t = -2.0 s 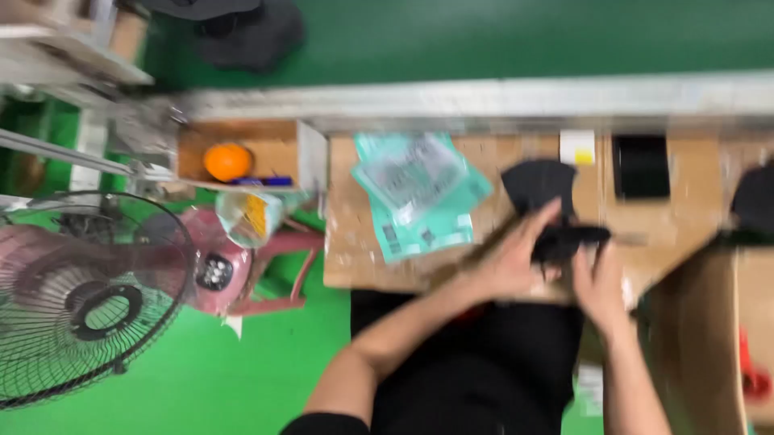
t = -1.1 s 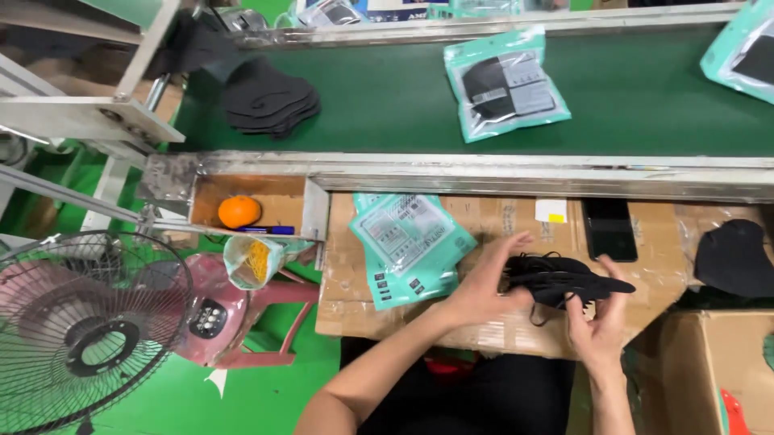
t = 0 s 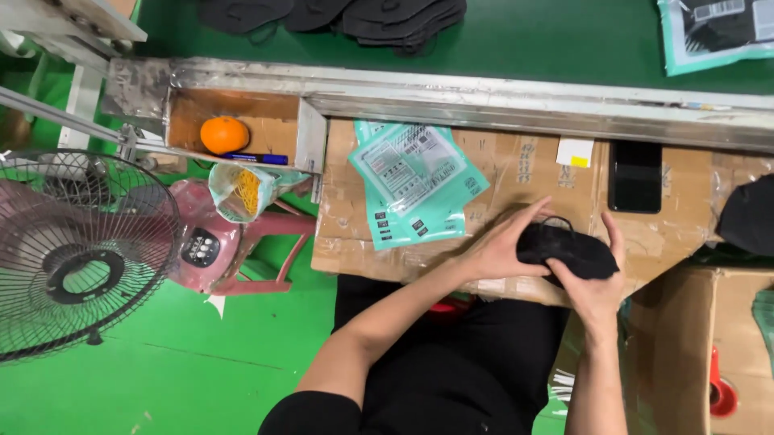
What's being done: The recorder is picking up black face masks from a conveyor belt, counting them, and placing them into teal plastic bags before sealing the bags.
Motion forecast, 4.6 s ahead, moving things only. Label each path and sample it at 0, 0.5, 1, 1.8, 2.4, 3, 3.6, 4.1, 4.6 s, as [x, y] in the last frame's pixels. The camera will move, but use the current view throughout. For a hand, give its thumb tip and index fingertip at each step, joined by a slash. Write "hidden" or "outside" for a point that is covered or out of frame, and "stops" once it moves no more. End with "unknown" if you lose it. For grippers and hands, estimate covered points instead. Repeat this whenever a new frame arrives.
stack of black face masks: [566, 251] [560, 241] [484, 202] [491, 221] [486, 184] [477, 222] [466, 270] [472, 277] hidden
teal plastic bag: [415, 173] [415, 173] [399, 160] [472, 149] [448, 157] [476, 225] [491, 252] [495, 259] [463, 267]
left hand: [545, 276]/[550, 196] [507, 250]/[507, 209] [433, 190]/[439, 173] [448, 210]/[433, 190] [460, 212]/[460, 204] [485, 244]/[489, 216] [444, 226]/[446, 217] [473, 256]/[469, 248] [471, 264]/[469, 256]
right hand: [548, 262]/[607, 215] [577, 261]/[595, 241] [512, 198]/[524, 186] [501, 202]/[509, 194] [489, 225]/[485, 215] [496, 248]/[509, 226] [548, 235]/[552, 237] [519, 252]/[527, 247] [488, 266]/[492, 254]

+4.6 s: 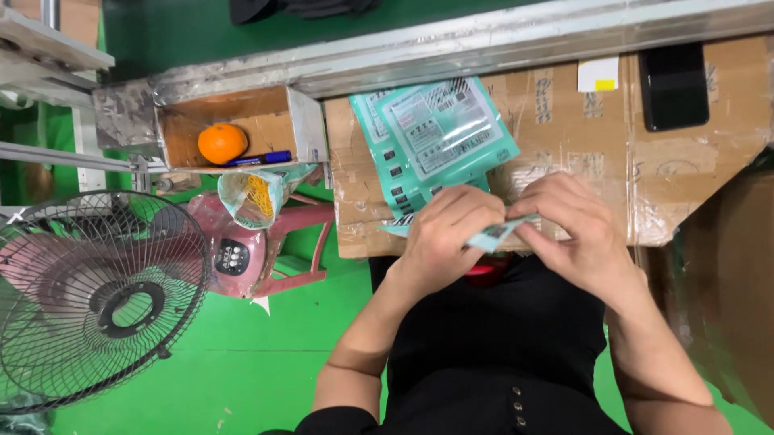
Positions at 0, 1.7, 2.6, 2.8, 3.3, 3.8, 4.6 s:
stack of black face masks: [317, 7] hidden [595, 142] [616, 137] [506, 155] [514, 164] [519, 110]
teal plastic bag: [445, 130] [445, 130] [445, 130] [445, 130] [441, 113] [465, 96] [508, 118]
right hand: [518, 222]/[520, 209] [594, 102]/[655, 27] [596, 167]/[609, 131] [635, 146]/[645, 132] [523, 141]/[525, 124] [531, 146]/[545, 138] [539, 163]/[539, 153]

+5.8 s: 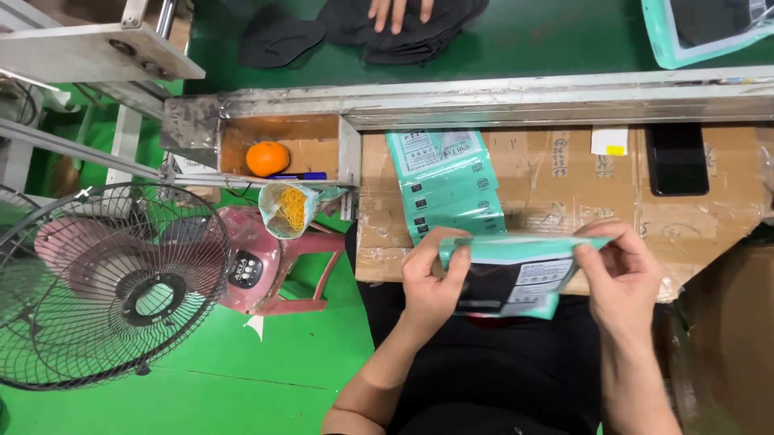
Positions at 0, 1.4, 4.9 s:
left hand: [465, 244]/[465, 240] [486, 258]/[482, 254] unknown
right hand: [581, 244]/[588, 247] [536, 275]/[537, 267] unknown

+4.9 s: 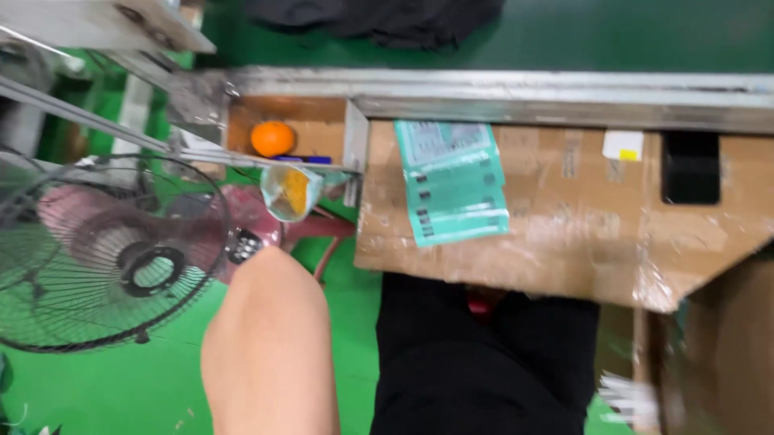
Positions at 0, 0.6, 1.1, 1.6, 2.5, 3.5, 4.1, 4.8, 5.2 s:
stack of black face masks: [417, 19] [417, 19] [459, 21] [606, 224] [581, 257] [616, 221] [486, 235] [510, 256] [494, 195]
teal plastic bag: [447, 155] [447, 155] [447, 155] [447, 155] [447, 155] [444, 175] [433, 175] [474, 202] [470, 187]

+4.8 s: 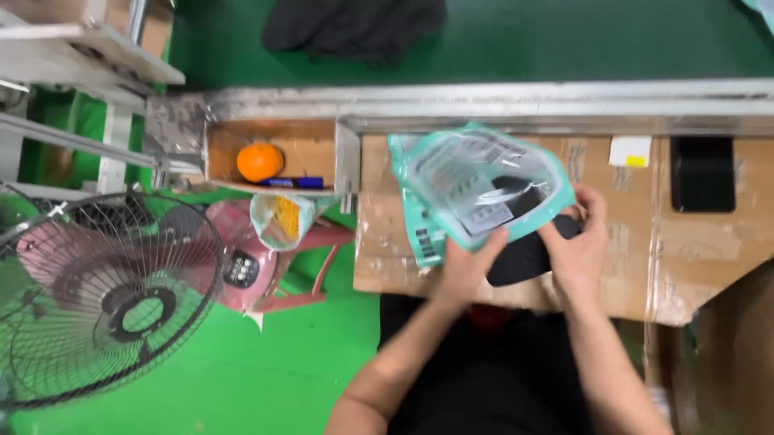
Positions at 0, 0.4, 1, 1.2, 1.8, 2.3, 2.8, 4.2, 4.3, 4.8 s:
stack of black face masks: [527, 236] [504, 164] [506, 221] [506, 248] [498, 296] [504, 275] hidden hidden hidden hidden
teal plastic bag: [486, 185] [479, 164] [511, 256] [514, 251] [515, 288] [518, 275] [518, 289] hidden hidden hidden
stack of teal plastic bags: [423, 224] [423, 224] [423, 224] [423, 224] [423, 224] [423, 224] [423, 224] [440, 184] [439, 180] [452, 181]
left hand: [498, 229]/[488, 211] [500, 233]/[496, 222] [508, 259]/[509, 237] [463, 247]/[468, 236] [472, 253]/[474, 248] [490, 256]/[487, 251] [508, 277]/[512, 270] [387, 178]/[374, 154] [390, 182]/[374, 157] [399, 187]/[390, 169]
right hand: [532, 211]/[561, 186] [517, 231]/[517, 234] [547, 258]/[553, 237] [586, 236]/[606, 211] [566, 247]/[569, 241] [556, 260]/[559, 246] [536, 275]/[534, 263] [474, 186]/[476, 158] [479, 184]/[478, 159] [498, 198]/[505, 168]

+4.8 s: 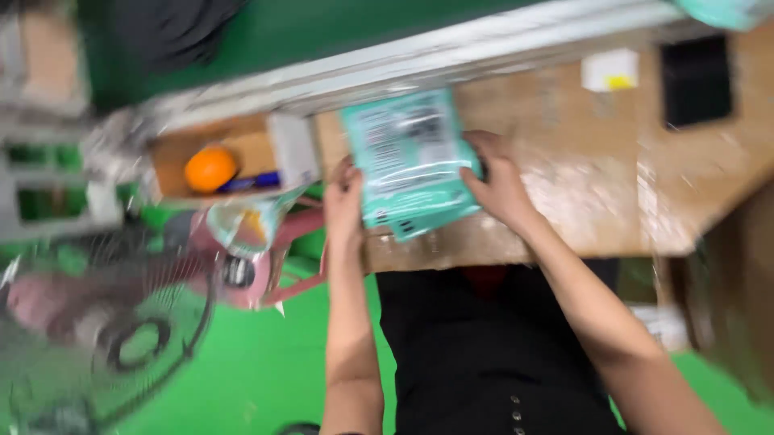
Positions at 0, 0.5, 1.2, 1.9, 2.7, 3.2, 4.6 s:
stack of teal plastic bags: [411, 161] [412, 186] [463, 250] [394, 225] [412, 156] stops
stack of black face masks: [175, 29] [175, 29] hidden hidden hidden hidden [583, 144]
left hand: [363, 175]/[352, 156] [385, 208]/[382, 197] [425, 274]/[431, 239] [387, 247]/[377, 223] [393, 162]/[351, 134] unknown
right hand: [463, 170]/[466, 136] [493, 169]/[488, 148] [460, 89]/[465, 94] [296, 188]/[269, 187] [461, 142]/[469, 110] [512, 148]/[511, 121] [604, 157]/[620, 132]

